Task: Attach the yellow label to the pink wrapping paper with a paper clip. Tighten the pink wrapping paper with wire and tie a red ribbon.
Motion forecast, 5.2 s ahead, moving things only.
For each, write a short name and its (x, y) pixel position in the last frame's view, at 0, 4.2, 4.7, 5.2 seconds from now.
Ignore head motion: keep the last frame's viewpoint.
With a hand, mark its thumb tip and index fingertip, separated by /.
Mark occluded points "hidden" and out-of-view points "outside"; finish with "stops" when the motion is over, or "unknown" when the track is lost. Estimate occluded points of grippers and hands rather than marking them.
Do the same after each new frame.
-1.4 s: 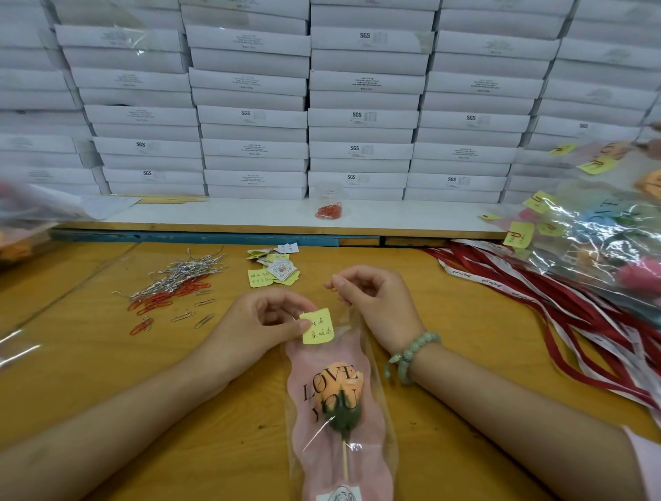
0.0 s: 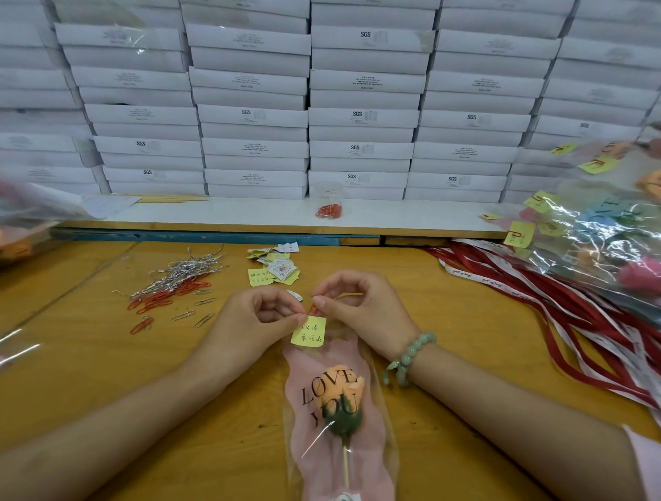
left hand: (305, 319)/(305, 315) (286, 306)/(302, 301) (284, 314)/(304, 315) (282, 316)/(304, 320)

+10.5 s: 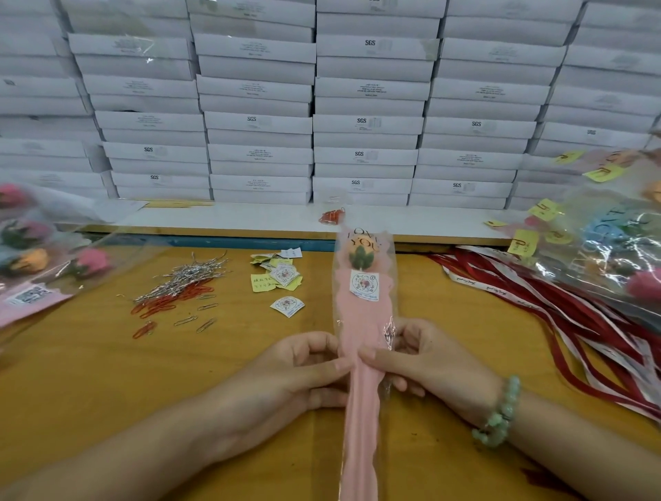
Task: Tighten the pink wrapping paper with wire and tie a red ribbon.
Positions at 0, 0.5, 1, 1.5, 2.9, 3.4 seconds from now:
orange rose in pink wrapping and clear sleeve: (364, 356) (362, 364) (362, 363) (366, 370) (374, 375) (375, 371)
left hand: (356, 366)/(365, 363) (361, 382)/(358, 359) (362, 377)/(365, 347) (359, 399)/(361, 356) (379, 395)/(363, 334) (255, 256)/(266, 254)
right hand: (358, 355)/(357, 356) (353, 358)/(350, 353) (370, 365)/(351, 367) (367, 384)/(355, 378) (371, 390)/(347, 350) (375, 387)/(350, 356)

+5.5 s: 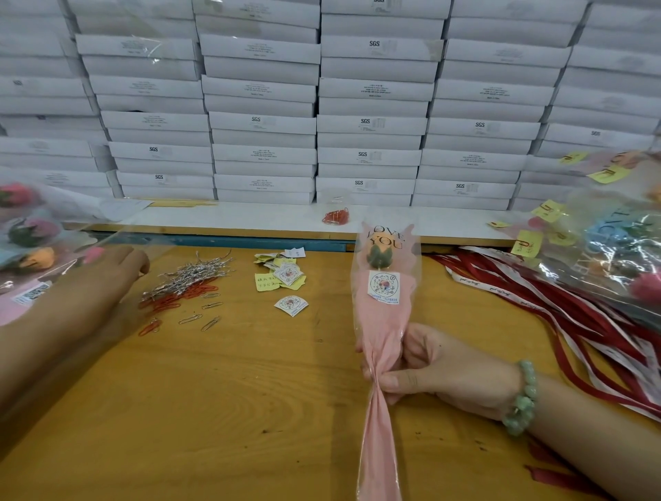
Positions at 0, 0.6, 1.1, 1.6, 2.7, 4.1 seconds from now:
orange rose in pink wrapping and clear sleeve: (379, 370) (375, 366) (371, 370) (374, 372) (366, 371) (351, 367)
silver wire twist tie: hidden hidden (371, 374) (373, 380) (365, 376) (358, 371)
left hand: (130, 312)/(139, 273) (352, 348)/(372, 349) (362, 388)/(369, 389) (357, 397)/(369, 388) (362, 386)/(359, 369) (355, 374)/(336, 346)
right hand: (379, 385)/(354, 352) (376, 377)/(363, 348) (371, 382)/(359, 354) (376, 378)/(357, 351) (369, 379)/(356, 349) (361, 368)/(361, 372)

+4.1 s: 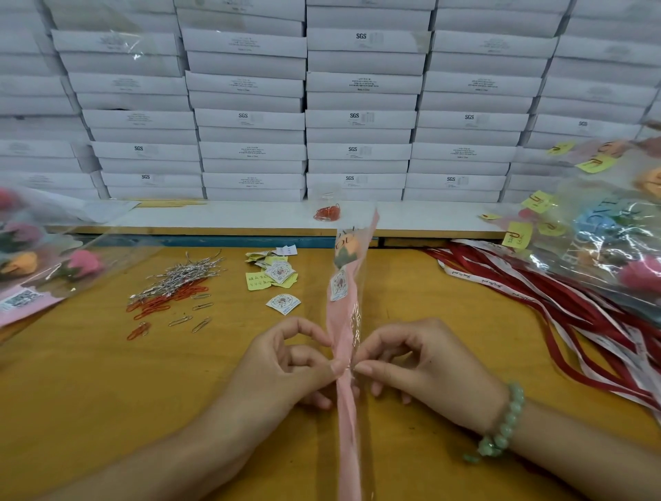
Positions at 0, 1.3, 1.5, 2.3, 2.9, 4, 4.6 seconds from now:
orange rose in pink wrapping and clear sleeve: (344, 365) (342, 368) (344, 366) (347, 377) (358, 381) (358, 381) (366, 363)
silver wire twist tie: (350, 368) (346, 373) (348, 368) (358, 364) (365, 362) stops
red ribbon: hidden hidden hidden hidden hidden (451, 387) (430, 402)
white printed ribbon: (506, 290) (506, 290) (506, 290) (506, 290) (506, 290) (493, 303) (515, 323)
left hand: (348, 371)/(328, 344) (352, 371)/(335, 359) (347, 368)/(335, 357) (349, 377)/(342, 368) (324, 378)/(352, 376) (328, 381)/(348, 382) (351, 396)/(356, 384)
right hand: (354, 365)/(353, 369) (351, 372)/(352, 384) (352, 368)/(356, 389) (457, 290)/(459, 298) (521, 287)/(509, 281) (405, 378)/(393, 383) (371, 391)/(377, 360)

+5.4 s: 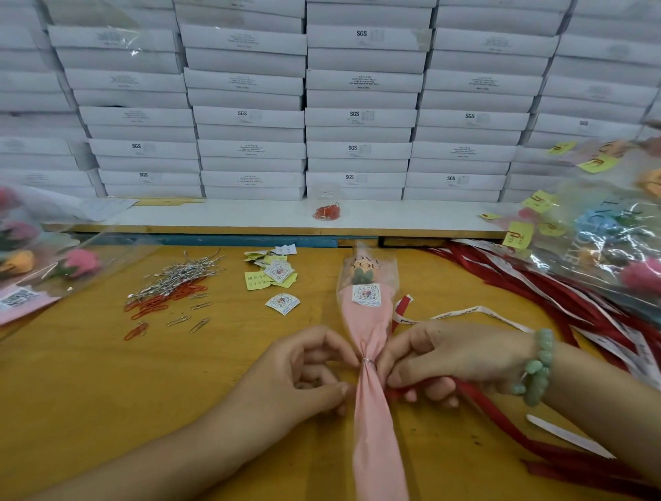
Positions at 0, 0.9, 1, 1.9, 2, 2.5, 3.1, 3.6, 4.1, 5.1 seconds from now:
orange rose in pink wrapping and clear sleeve: (369, 364) (365, 366) (367, 363) (360, 380) stops
red ribbon: (460, 386) (462, 369) (451, 387) (418, 418) (418, 418) (400, 413) (399, 389) (389, 382) hidden hidden
white printed ribbon: (511, 323) (511, 323) (511, 323) (469, 281) (490, 277) (502, 286) stops
left hand: (356, 391)/(359, 370) (353, 389)/(378, 362) (350, 394)/(382, 354) (353, 378)/(370, 350) (357, 381)/(370, 352) (336, 352)/(333, 327) (312, 415)/(314, 399) (274, 331)/(285, 334) unknown
right hand: (382, 383)/(374, 391) (410, 368)/(407, 377) (392, 381)/(388, 380) (480, 299)/(466, 283) (498, 296)/(492, 303) (426, 369)/(430, 362) (417, 375)/(416, 379) (472, 297)/(460, 308) unknown

